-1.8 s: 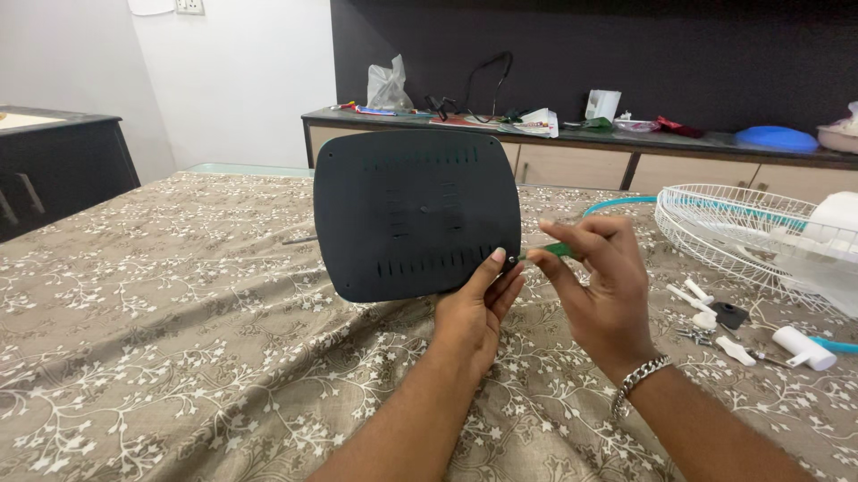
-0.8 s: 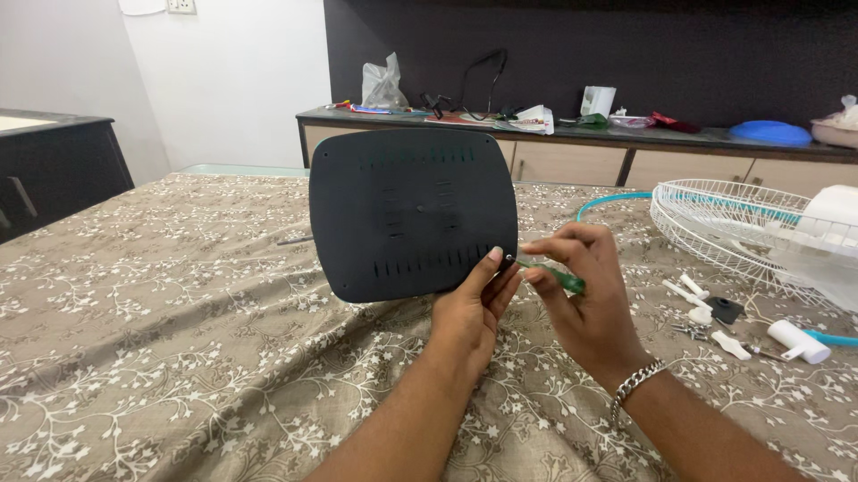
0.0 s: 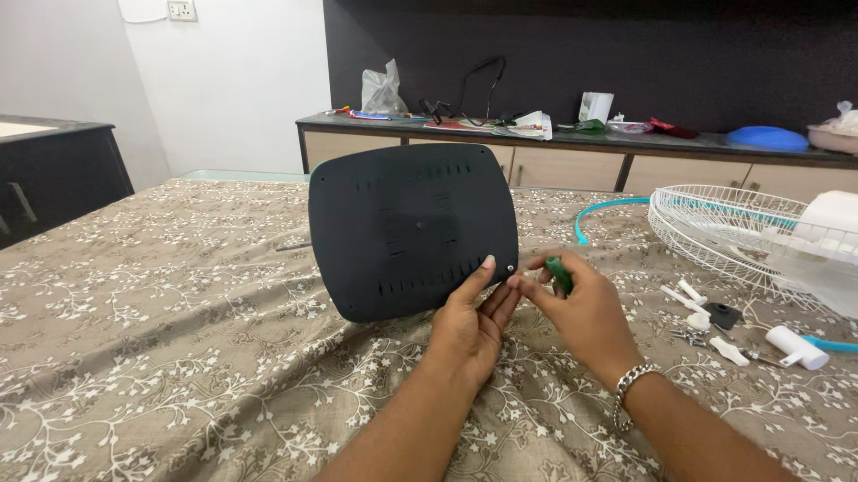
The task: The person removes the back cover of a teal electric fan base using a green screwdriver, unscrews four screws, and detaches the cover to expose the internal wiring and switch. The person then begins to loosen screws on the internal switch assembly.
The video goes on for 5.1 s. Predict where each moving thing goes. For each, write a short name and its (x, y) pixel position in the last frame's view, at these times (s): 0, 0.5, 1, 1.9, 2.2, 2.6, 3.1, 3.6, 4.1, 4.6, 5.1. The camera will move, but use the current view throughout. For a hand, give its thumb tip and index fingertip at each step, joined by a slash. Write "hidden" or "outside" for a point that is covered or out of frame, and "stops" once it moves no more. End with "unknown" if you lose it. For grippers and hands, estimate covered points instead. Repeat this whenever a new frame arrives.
black vented base cover: (413, 230) (432, 227) (438, 226) (439, 230) (401, 248) (405, 248) (458, 251) (446, 262) (466, 260) (474, 262) (469, 279)
teal fan base: (413, 228) (431, 224) (437, 223) (437, 228) (401, 245) (403, 246) (451, 248) (442, 258) (463, 256) (471, 257) (459, 254)
green screwdriver: (555, 270) (539, 276) (540, 282) (565, 267) (660, 288) (682, 313) (637, 261) (543, 257) (573, 258) stops
left hand: (490, 262)/(491, 267) (500, 271)/(510, 273) (505, 274)/(508, 271) (504, 271)/(505, 271) (484, 262)/(492, 269) (484, 266)/(501, 288) (476, 269)/(456, 271) (381, 270)/(346, 223) (394, 249)/(368, 224) (424, 237)/(368, 233) (413, 261)/(371, 248)
right hand: (521, 281)/(536, 270) (518, 280)/(522, 277) (521, 292)/(522, 266) (545, 278)/(549, 266) (637, 305)/(642, 311) (663, 328)/(674, 326) (598, 277)/(613, 287) (514, 268)/(524, 252) (534, 267)/(552, 265) (520, 267)/(551, 255) (535, 260)/(550, 263)

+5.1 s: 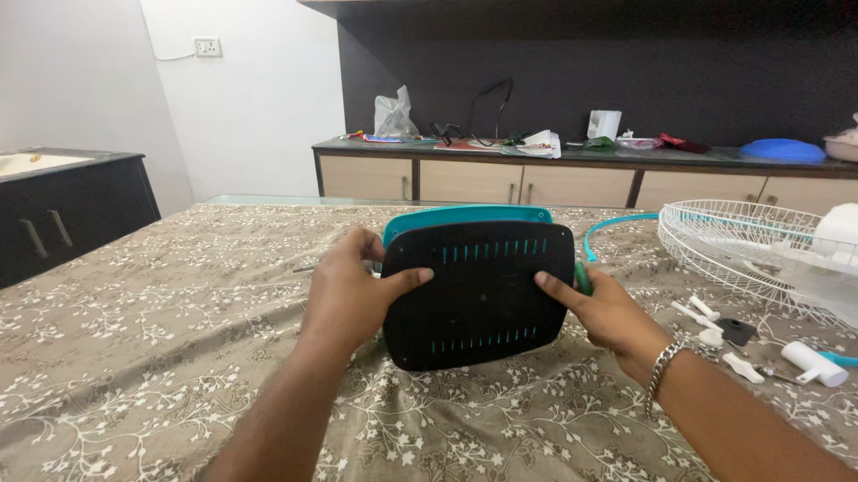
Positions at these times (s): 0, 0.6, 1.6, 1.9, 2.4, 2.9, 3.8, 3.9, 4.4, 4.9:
black vented base cover: (479, 296) (233, 301) (149, 377) (149, 382) (144, 391) stops
teal fan base: (469, 272) (475, 280) (473, 277) (473, 277) (472, 280) (473, 279) (444, 240) (449, 241) (468, 259) (483, 281)
green screwdriver: (582, 278) (580, 296) (576, 302) (573, 302) (574, 299) (576, 292) (578, 284) (578, 280) (622, 289) (641, 392)
left hand: (425, 279)/(385, 266) (187, 244)/(188, 212) (169, 452)/(159, 442) (185, 458)/(177, 443) (365, 283)/(340, 270) (444, 296)/(431, 291) (424, 279)/(416, 272) (429, 278)/(426, 275) (442, 295)/(429, 279) (448, 303)/(424, 295)
right hand: (545, 277)/(561, 280) (560, 291)/(554, 308) (550, 309)/(554, 319) (549, 316)/(556, 316) (550, 301)/(548, 307) (568, 295)/(553, 303) (582, 280)/(573, 291) (575, 281)/(568, 285) (613, 283)/(594, 281) (607, 369)/(618, 349)

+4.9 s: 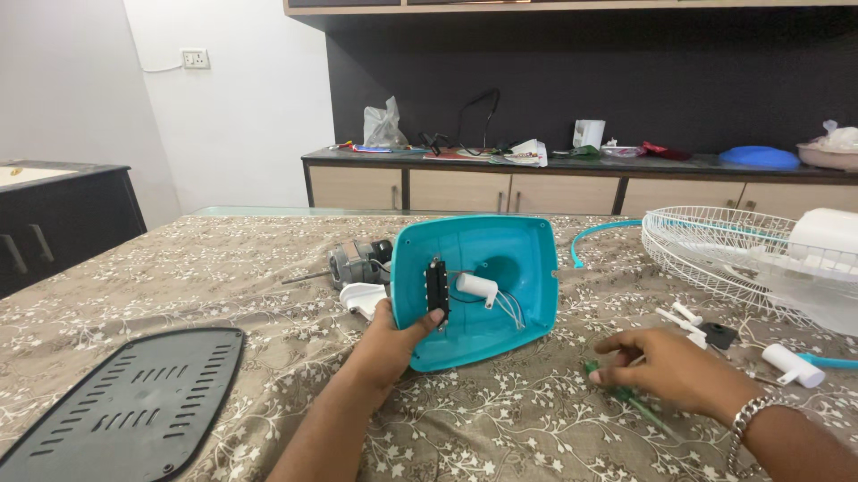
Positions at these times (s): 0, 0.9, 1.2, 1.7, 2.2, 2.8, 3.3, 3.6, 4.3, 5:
black vented base cover: (134, 404) (134, 404) (134, 404) (134, 404) (134, 404) (127, 408) (131, 402) (136, 396) (354, 279) (597, 412)
bunch of small silver screws: hidden (678, 346) (671, 343) (673, 343) (679, 320) hidden hidden hidden hidden hidden
left hand: (438, 314)/(415, 306) (219, 296)/(200, 305) (192, 307)/(178, 319) (155, 315)/(140, 332) (73, 398)/(32, 409) (38, 423)/(18, 417) (39, 417)/(18, 416) (51, 387)/(64, 407) (273, 220)/(291, 233) (517, 359)/(511, 373)
right hand: (595, 376)/(606, 356) (687, 352)/(679, 341) (681, 349)/(673, 339) (684, 356)/(673, 339) (671, 349)/(676, 335) (677, 352)/(681, 340) (668, 359)/(674, 342) (656, 343)/(669, 331) (655, 359)/(657, 350) (653, 354)/(651, 348)

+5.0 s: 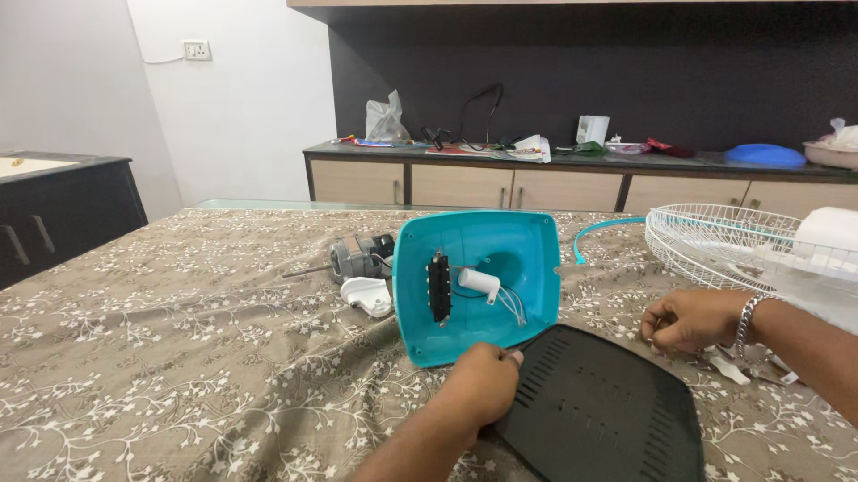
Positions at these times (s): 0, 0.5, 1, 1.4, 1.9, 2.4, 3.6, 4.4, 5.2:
black vented base cover: (601, 408) (600, 408) (614, 387) (552, 268) (247, 224) (165, 385) (171, 408) stops
teal fan base: (476, 285) (476, 285) (476, 285) (476, 285) (476, 285) (476, 285) (474, 289) (469, 284) (459, 280)
green screwdriver: (643, 388) (643, 388) (643, 388) (643, 388) (643, 388) (638, 385) (515, 329) (478, 371) (468, 362)
bunch of small silver screws: hidden (633, 356) (664, 333) (624, 220) (358, 180) (269, 335) stops
left hand: (521, 354)/(514, 368) (520, 355)/(515, 368) (526, 317)/(528, 334) (467, 205)/(485, 218) (164, 187)/(183, 203) (77, 373)/(94, 375) (442, 284)/(437, 287) (443, 298)/(432, 292) (439, 301)/(422, 280)
right hand: (657, 351)/(655, 345) (649, 359)/(639, 354) (661, 276)/(673, 286) (669, 286)/(671, 295) (618, 330)/(631, 332) (613, 371)/(634, 364) (512, 333)/(517, 329) (474, 352)/(453, 366) (466, 339)/(441, 352)

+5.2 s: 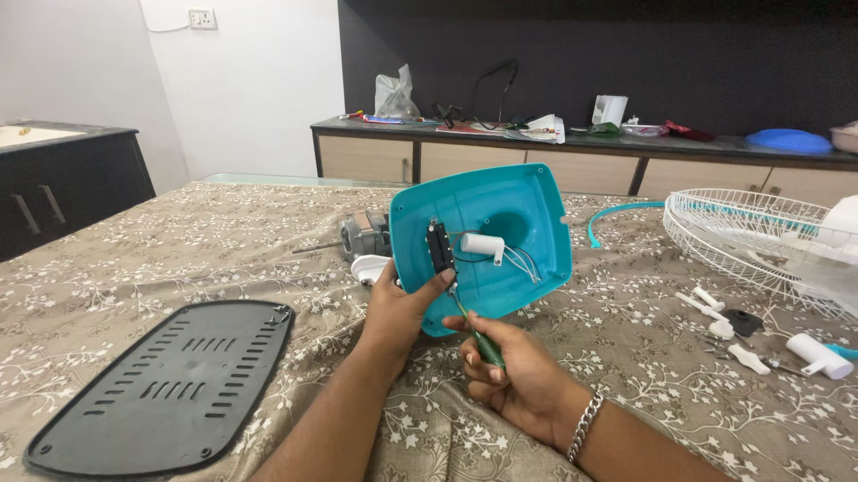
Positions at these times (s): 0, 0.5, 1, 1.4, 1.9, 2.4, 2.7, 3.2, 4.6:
teal fan base: (480, 246) (488, 259) stops
green screwdriver: (479, 337) (479, 322) (470, 312) (490, 339) (473, 320) (480, 314) (494, 337) (472, 315) (487, 321)
left hand: (449, 276)/(432, 255) (457, 284)/(438, 263) stops
right hand: (476, 315)/(450, 328) (483, 317)/(467, 327) (484, 328)/(497, 344) (481, 319)/(462, 329) (471, 320)/(461, 327) (483, 319)/(476, 324) (487, 320)/(465, 331) (478, 324)/(473, 335) (485, 327)/(491, 307)

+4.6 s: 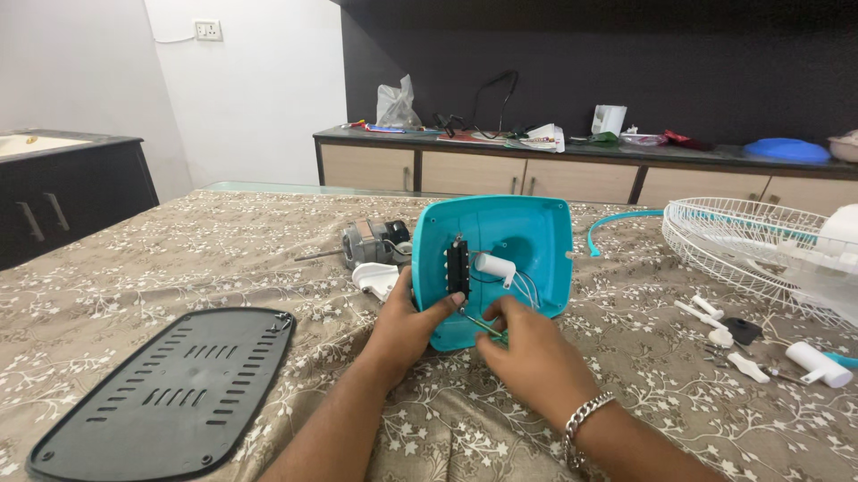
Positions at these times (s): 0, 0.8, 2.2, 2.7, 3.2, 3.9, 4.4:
green screwdriver: (488, 329) (484, 361) (493, 361) (493, 362) (493, 355) (496, 350) (502, 360)
right hand: (486, 336)/(492, 315) (477, 325)/(455, 343) (462, 329)/(472, 328) (480, 321)/(464, 337) (477, 321)/(465, 339) (483, 321)/(467, 337) (478, 324)/(480, 329)

